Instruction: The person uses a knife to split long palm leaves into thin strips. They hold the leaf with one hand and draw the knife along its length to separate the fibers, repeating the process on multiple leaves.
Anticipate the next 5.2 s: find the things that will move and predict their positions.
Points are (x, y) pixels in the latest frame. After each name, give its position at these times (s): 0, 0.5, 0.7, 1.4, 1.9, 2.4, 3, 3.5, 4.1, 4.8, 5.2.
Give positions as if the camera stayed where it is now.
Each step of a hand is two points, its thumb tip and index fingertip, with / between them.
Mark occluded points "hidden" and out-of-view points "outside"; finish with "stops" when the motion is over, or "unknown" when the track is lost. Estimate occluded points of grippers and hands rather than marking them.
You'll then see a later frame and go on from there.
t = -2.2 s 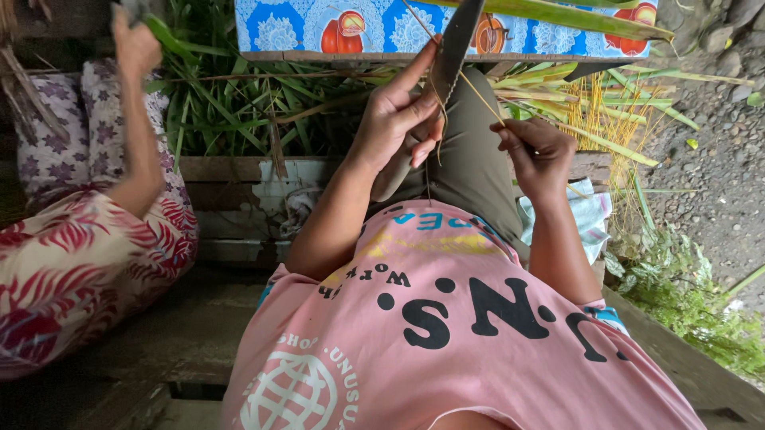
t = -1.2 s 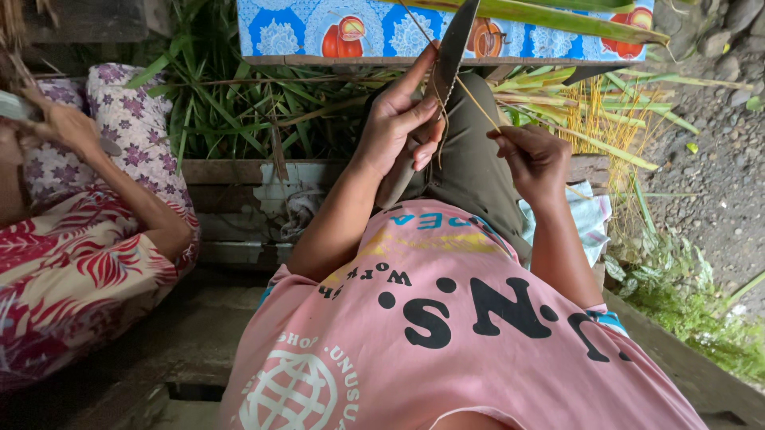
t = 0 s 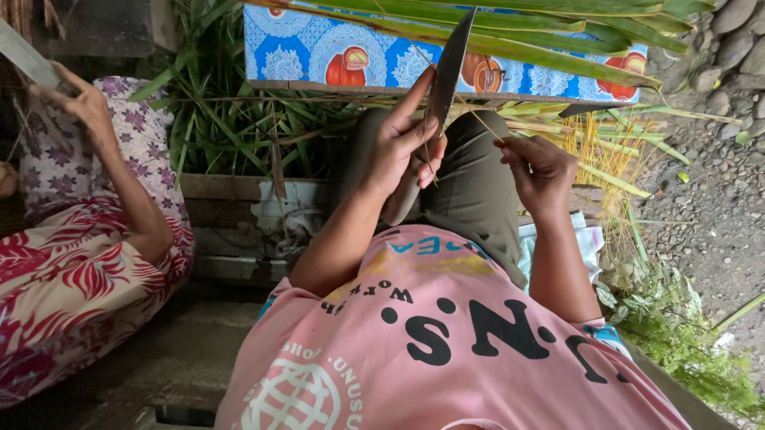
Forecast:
serrated knife: (440, 98) (400, 89) (400, 101) (396, 105) (401, 101) (431, 128) (445, 141) (425, 126) (412, 118) (430, 125) (383, 103)
thin yellow palm midrib: (480, 119) (452, 155) (434, 137) (425, 141) (437, 142) (424, 91) (437, 97) (444, 124) (456, 127) (456, 120) (459, 126)
left hand: (435, 124)/(430, 70) (398, 113)/(386, 59) (398, 127)/(386, 74) (394, 131)/(382, 81) (400, 125)/(386, 76) (427, 146)/(426, 92) (436, 159)/(439, 106) (421, 144)/(417, 94) (411, 136)/(403, 82) (423, 143)/(421, 91) (385, 118)/(370, 66)
right hand: (506, 147)/(498, 142) (473, 139)/(454, 150) (420, 127)/(416, 128) (393, 132)/(392, 135) (431, 107)/(419, 110) (443, 116)/(440, 129) (454, 115)/(457, 134) (456, 134)/(451, 139) (470, 144)/(466, 142) (470, 128)/(463, 125) (488, 139)/(478, 140)

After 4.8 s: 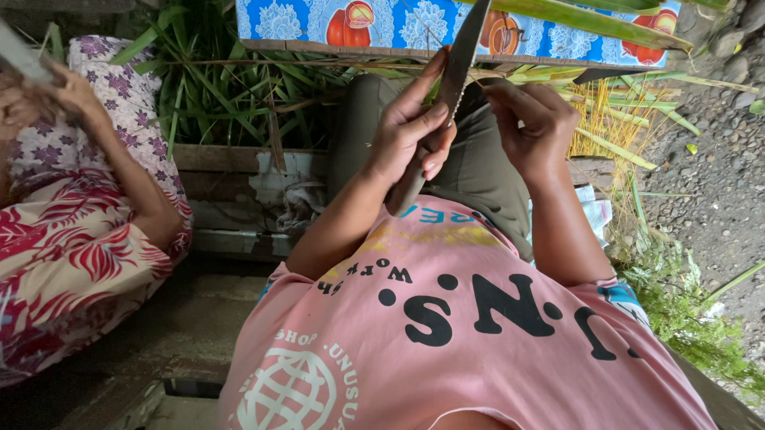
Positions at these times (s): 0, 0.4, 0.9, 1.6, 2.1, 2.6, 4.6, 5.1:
serrated knife: (452, 88) (401, 63) (354, 47) (324, 37) (392, 54) (335, 52) (510, 119) (429, 79)
thin yellow palm midrib: (480, 84) (484, 90) (519, 95) (562, 77) (559, 94) (583, 84) hidden (395, 38)
left hand: (444, 109)/(443, 50) (403, 80)/(386, 20) (354, 45)/outside (328, 50)/(291, 4) (394, 68)/(375, 5) (340, 57)/(318, 19) (500, 141)/(512, 69) (429, 95)/(419, 25)
right hand: (495, 92)/(488, 89) (514, 105)/(503, 106) (541, 99)/(535, 103) (569, 78)/(566, 81) (561, 87)/(561, 94) (594, 90)/(587, 84) outside (680, 128)/(685, 125)

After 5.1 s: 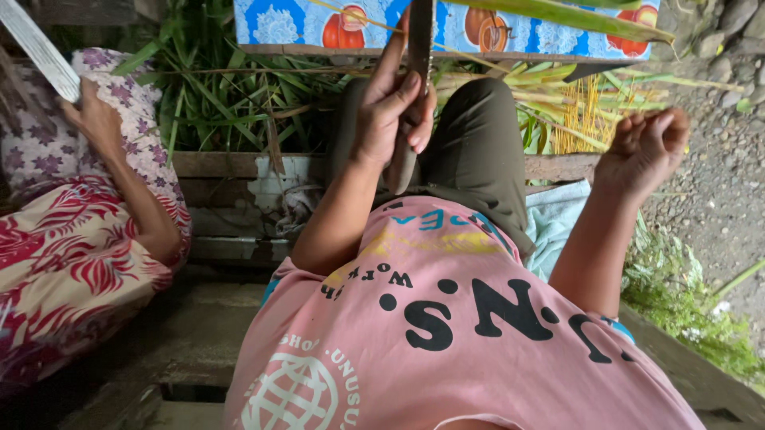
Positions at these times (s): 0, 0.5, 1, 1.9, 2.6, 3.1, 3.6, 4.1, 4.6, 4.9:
serrated knife: (418, 66) (443, 70) (468, 104) (465, 106) (381, 55) (385, 57) (431, 83) (461, 98) (470, 109) (453, 98)
thin yellow palm midrib: (385, 26) (420, 43) (440, 43) (450, 46) (444, 71) (438, 89) (463, 67) (441, 48) (454, 46) (443, 46)
left hand: (419, 79)/(407, 16) (441, 98)/(441, 49) (465, 123)/(467, 57) (458, 124)/(467, 61) (382, 64)/(372, 14) (388, 61)/(365, 10) (428, 99)/(428, 43) (453, 113)/(460, 67) (470, 118)/(477, 64) (452, 106)/(459, 61)
right hand: (664, 112)/(668, 109) (571, 107)/(569, 103) (481, 90)/(479, 105) (490, 102)/(482, 110) (499, 119)/(493, 130) (493, 128)/(486, 136) (496, 101)/(489, 108) (492, 102)/(483, 104) (500, 93)/(494, 103) (501, 97)/(489, 98)

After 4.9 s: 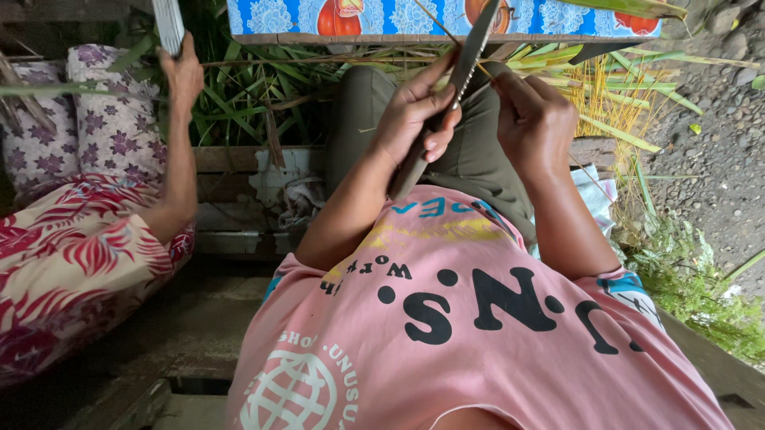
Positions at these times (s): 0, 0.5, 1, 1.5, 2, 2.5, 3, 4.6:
serrated knife: (454, 84) (390, 55) (389, 52) (400, 59) (474, 101) (468, 92) (434, 73) (415, 47)
thin yellow palm midrib: (442, 29) (454, 66) (446, 73) (496, 47) (465, 31) (456, 31) (466, 53) hidden
left hand: (453, 93)/(459, 45) (391, 54)/(381, 8) (390, 51)/(373, 8) (402, 66)/(385, 13) (470, 114)/(479, 57) (462, 106)/(469, 56) (434, 81)/(430, 27) (425, 53)/(402, 12)
right hand: (505, 81)/(492, 83) (513, 104)/(503, 113) (507, 115)/(495, 123) (529, 85)/(519, 88) (524, 74)/(506, 82) (518, 81)/(497, 72) (515, 90)/(499, 92) unknown

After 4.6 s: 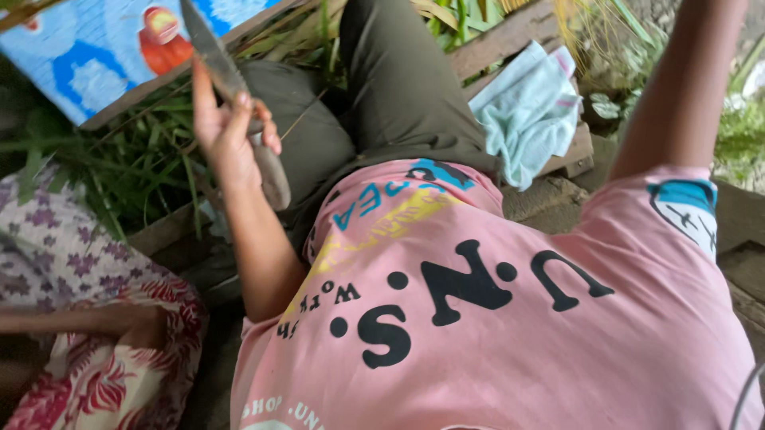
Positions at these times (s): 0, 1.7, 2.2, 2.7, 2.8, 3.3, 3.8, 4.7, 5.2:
serrated knife: (233, 90) (258, 87) (266, 89) (288, 103) (292, 102) (307, 105) (307, 109) (223, 73) (244, 66)
long green palm leaf: hidden outside outside outside outside (231, 6) (233, 4) (212, 39) (210, 41)
left hand: (245, 93)/(196, 60) (270, 101)/(235, 65) (278, 105)/(247, 68) (296, 132)/(273, 88) (299, 134)/(274, 92) (309, 137)/(290, 95) (310, 138)/(294, 97) (235, 82)/(176, 37) (259, 87)/(208, 40)

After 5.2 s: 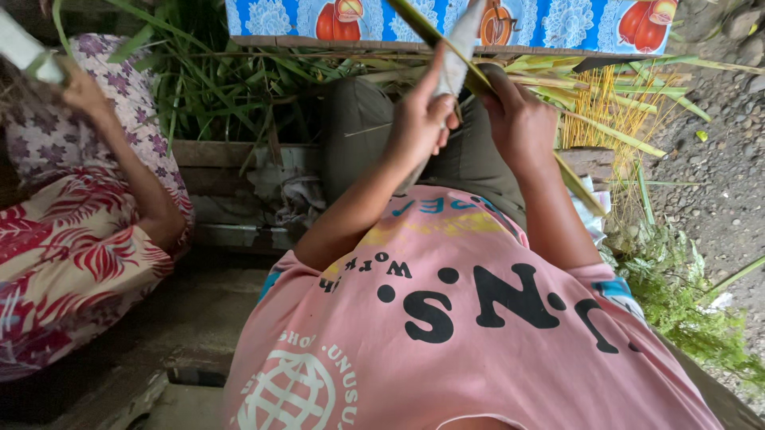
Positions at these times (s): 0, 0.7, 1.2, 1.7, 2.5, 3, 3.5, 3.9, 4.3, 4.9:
serrated knife: (449, 79) (398, 62) (387, 61) (353, 50) (278, 52) (317, 61) (448, 64) (428, 50) (355, 45) (276, 104)
long green palm leaf: (448, 50) (469, 71) (474, 78) (489, 75) (586, 30) (638, 88) (474, 77) (446, 63) (371, 36) (243, 48)
thin greenish palm midrib: hidden hidden hidden hidden hidden hidden hidden hidden (580, 35) (598, 72)
left hand: (448, 98)/(440, 48) (403, 70)/(385, 22) (391, 68)/(370, 21) (357, 52)/(334, 2) (269, 30)/outside (325, 35)/outside (489, 85)/(461, 16) (453, 54)/(440, 13) (377, 49)/(351, 15) (262, 59)/(218, 44)
right hand: (480, 91)/(488, 75) (537, 99)/(528, 102) (535, 114)/(535, 106) (580, 106)/(569, 103) (688, 90)/(688, 83) outside/(712, 26) unknown

